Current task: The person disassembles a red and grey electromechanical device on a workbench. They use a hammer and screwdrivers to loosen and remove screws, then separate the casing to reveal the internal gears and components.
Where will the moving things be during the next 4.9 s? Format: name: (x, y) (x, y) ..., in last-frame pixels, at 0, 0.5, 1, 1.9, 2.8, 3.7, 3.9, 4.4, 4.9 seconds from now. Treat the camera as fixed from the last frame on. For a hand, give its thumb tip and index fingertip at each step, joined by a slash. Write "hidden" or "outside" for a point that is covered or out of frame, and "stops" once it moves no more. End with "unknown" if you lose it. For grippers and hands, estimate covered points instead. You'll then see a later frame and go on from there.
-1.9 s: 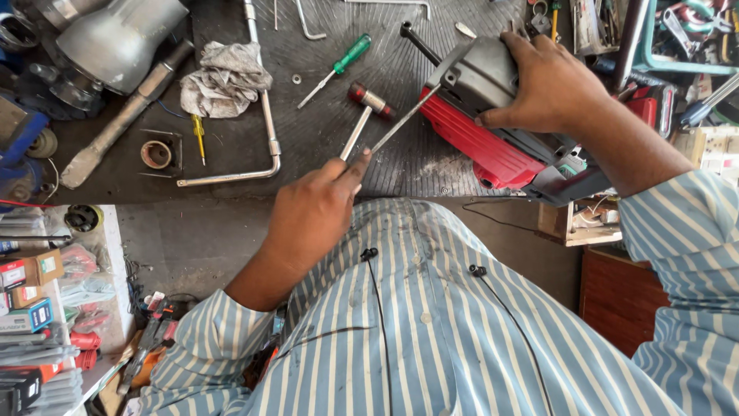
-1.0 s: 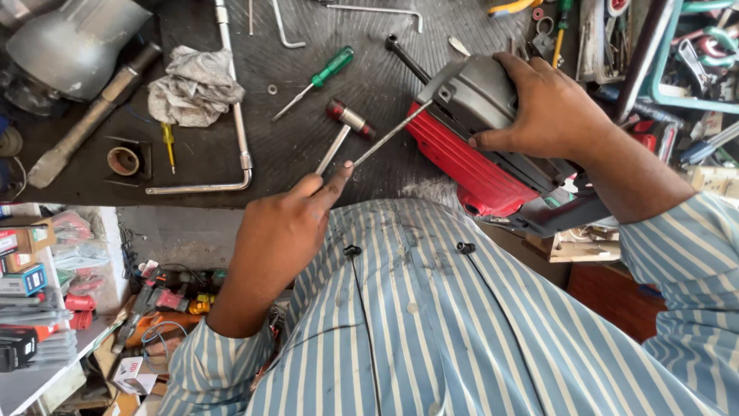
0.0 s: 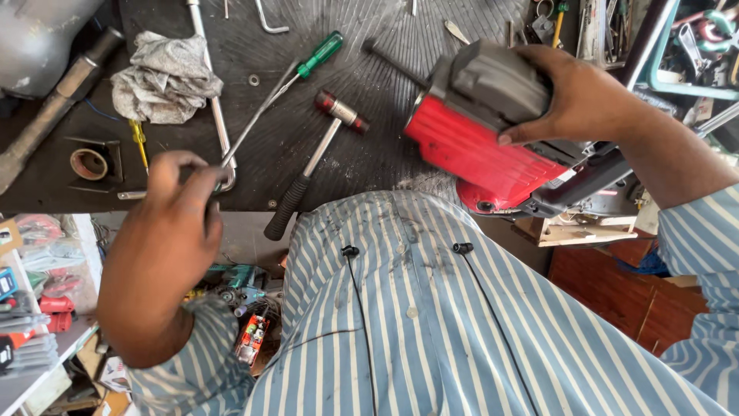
red power tool body: (491, 156) (467, 168) (469, 159) (474, 146) (483, 145) (476, 149) stops
grey metal gearbox cover: (499, 86) (449, 103) (450, 95) (453, 84) (452, 85) (452, 89) (454, 87) (476, 88) (476, 88)
large dark green screwdriver: (226, 159) (199, 225) (298, 185) (410, 92) (519, 31) (459, 119) (445, 131) (454, 160) (460, 176)
small red-faced mallet: (316, 157) (316, 157) (301, 179) (255, 134) stops
left hand: (215, 207)/(220, 168) (248, 212)/(213, 202) (306, 196)/(282, 180) (449, 73)/(409, 142) outside/(489, 91) (499, 162)/(455, 175) (508, 200)/(458, 200) (475, 207)/(446, 186) (486, 214)/(451, 189)
right hand: (505, 147)/(517, 50) (458, 150)/(435, 73) (457, 142)/(430, 70) (460, 129)/(433, 69) (460, 128)/(432, 71) (466, 125)/(433, 70) (466, 125)/(430, 71) outside (536, 69)/(539, 61)

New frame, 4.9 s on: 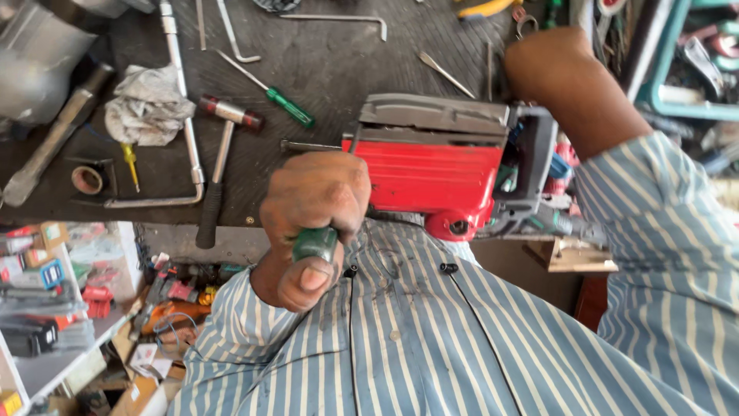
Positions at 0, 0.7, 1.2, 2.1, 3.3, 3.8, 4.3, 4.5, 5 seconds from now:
large dark green screwdriver: (320, 229) (317, 240) (308, 264) (314, 242) (325, 216) (322, 220) (326, 198) (332, 194) (326, 181)
large blue screwdriver: (453, 79) (482, 93) (525, 97) (699, 113) (641, 127) (649, 136) (676, 141) (698, 138) (701, 129)
left hand: (299, 278)/(338, 234) (268, 322)/(321, 258) (275, 353)/(318, 278) (309, 299)/(329, 242) (307, 266)/(328, 242) (313, 280)/(330, 248) (328, 235)/(333, 211) (330, 234)/(340, 201) (330, 206)/(334, 179)
right hand: (522, 89)/(526, 80) (448, 81)/(473, 78) (628, 4)/(625, 18) (605, 191)/(601, 179) outside outside outside outside outside/(700, 125)

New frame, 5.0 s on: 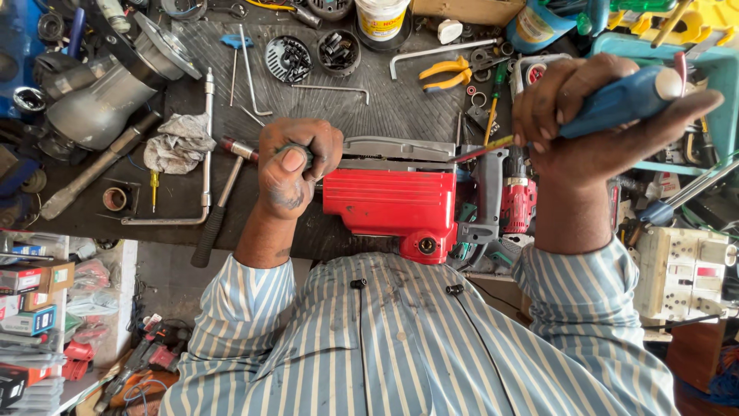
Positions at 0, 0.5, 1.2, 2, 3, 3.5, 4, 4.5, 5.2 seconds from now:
red power tool body: (402, 200) (402, 200) (402, 200) (402, 200) (402, 200) (398, 205) (395, 217) (398, 212) (405, 203)
large dark green screwdriver: (296, 153) (291, 162) (287, 153) (285, 215) (347, 209) (239, 156) (208, 135) stops
large blue screwdriver: (560, 125) (533, 106) (498, 184) (526, 190) (432, 201) (257, 132) (252, 122) stops
left hand: (291, 152)/(306, 167) (285, 154)/(308, 171) (296, 146)/(311, 170) (289, 194)/(312, 197) (382, 209)/(413, 175) (268, 152)/(274, 114) (336, 220)/(319, 188) (343, 238)/(323, 181) (298, 239)/(292, 200)
right hand: (727, 114)/(567, 129) (611, 46)/(538, 99) (552, 191)/(519, 205) (612, 208)/(567, 222) (569, 186)/(500, 178) (470, 184)/(503, 167) (470, 195)/(504, 171) (478, 235)/(520, 221) (483, 218)/(525, 195)

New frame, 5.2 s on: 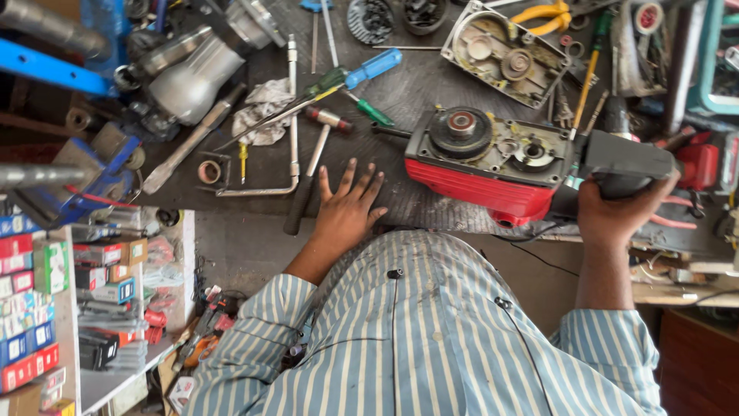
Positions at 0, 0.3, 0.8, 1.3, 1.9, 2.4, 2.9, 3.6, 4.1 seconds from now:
red power tool body: (502, 162) (501, 164) (500, 173) (507, 179) (492, 179) (506, 169) (500, 169) (513, 162) (520, 165)
green screwdriver with yellow shaft: (591, 67) (591, 67) (591, 67) (569, 115) (574, 50) (392, 159) (391, 161) (369, 183) (422, 182)
left hand: (388, 203)/(382, 164) (355, 152)/(356, 137) (416, 81)/(427, 58) (599, 106)/(594, 108) (600, 66)/(638, 68) (420, 146)/(418, 123) (415, 164)/(410, 149) (446, 170)/(440, 163) (470, 174)/(480, 159)
right hand: (594, 173)/(653, 144) (594, 169)/(663, 137) (579, 189)/(640, 176) (556, 204)/(601, 187) (547, 208)/(587, 187) (564, 182)/(603, 159) (553, 190)/(605, 165) (593, 168)/(634, 145) (596, 172)/(638, 148)

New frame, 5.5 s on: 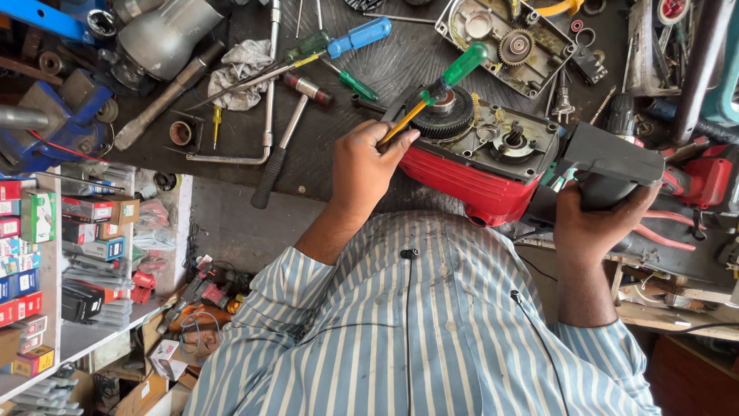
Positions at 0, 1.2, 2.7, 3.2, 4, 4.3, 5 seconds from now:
red power tool body: (487, 156) (480, 155) (473, 153) (471, 160) (469, 163) (468, 166) (461, 169)
green screwdriver with yellow shaft: (423, 104) (358, 78) (351, 76) stops
dirty white rag: (241, 75) (241, 75) (237, 63) (153, 21) (339, 129) (354, 143) (226, 87)
left hand: (415, 133)/(398, 135) (364, 137)/(343, 103) (239, 43)/(221, 33) outside (380, 173)/(398, 163) (370, 170)/(388, 159) (249, 67)/(225, 46)
right hand: (576, 180)/(646, 148) (574, 191)/(642, 163) (566, 183)/(660, 156) (564, 193)/(632, 170) (560, 195)/(636, 176) (557, 200)/(627, 184) (536, 207)/(597, 202)

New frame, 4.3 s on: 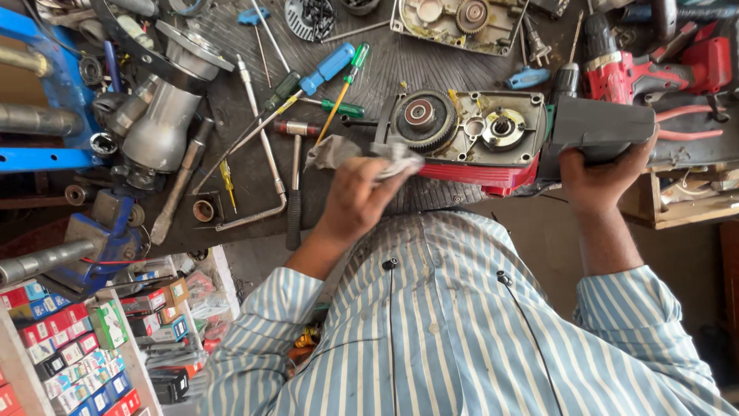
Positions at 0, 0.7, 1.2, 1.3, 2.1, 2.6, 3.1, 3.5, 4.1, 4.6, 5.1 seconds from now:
red power tool body: (479, 136) (473, 143) (478, 137) (477, 135) (479, 133) (479, 132) (478, 132) (476, 141) (471, 158) (481, 137) (480, 128)
dirty white rag: (367, 157) (239, 155) hidden hidden hidden hidden hidden hidden (256, 173) stops
left hand: (393, 176)/(406, 161) (255, 131)/(229, 122) (430, 16)/outside (437, 4)/outside outside outside (436, 16)/(464, 14) (360, 73)/(374, 56) (344, 202)/(344, 172) (359, 211)/(354, 204) (409, 210)/(403, 181)
right hand: (575, 136)/(638, 97) (557, 149)/(615, 123) (559, 142)/(615, 122) (560, 140)/(614, 120) (565, 133)/(615, 114) (565, 131)/(618, 109) (561, 136)/(616, 114) (565, 151)/(639, 129) (558, 191)/(567, 159) (562, 156)/(575, 135) (568, 139)/(579, 128)

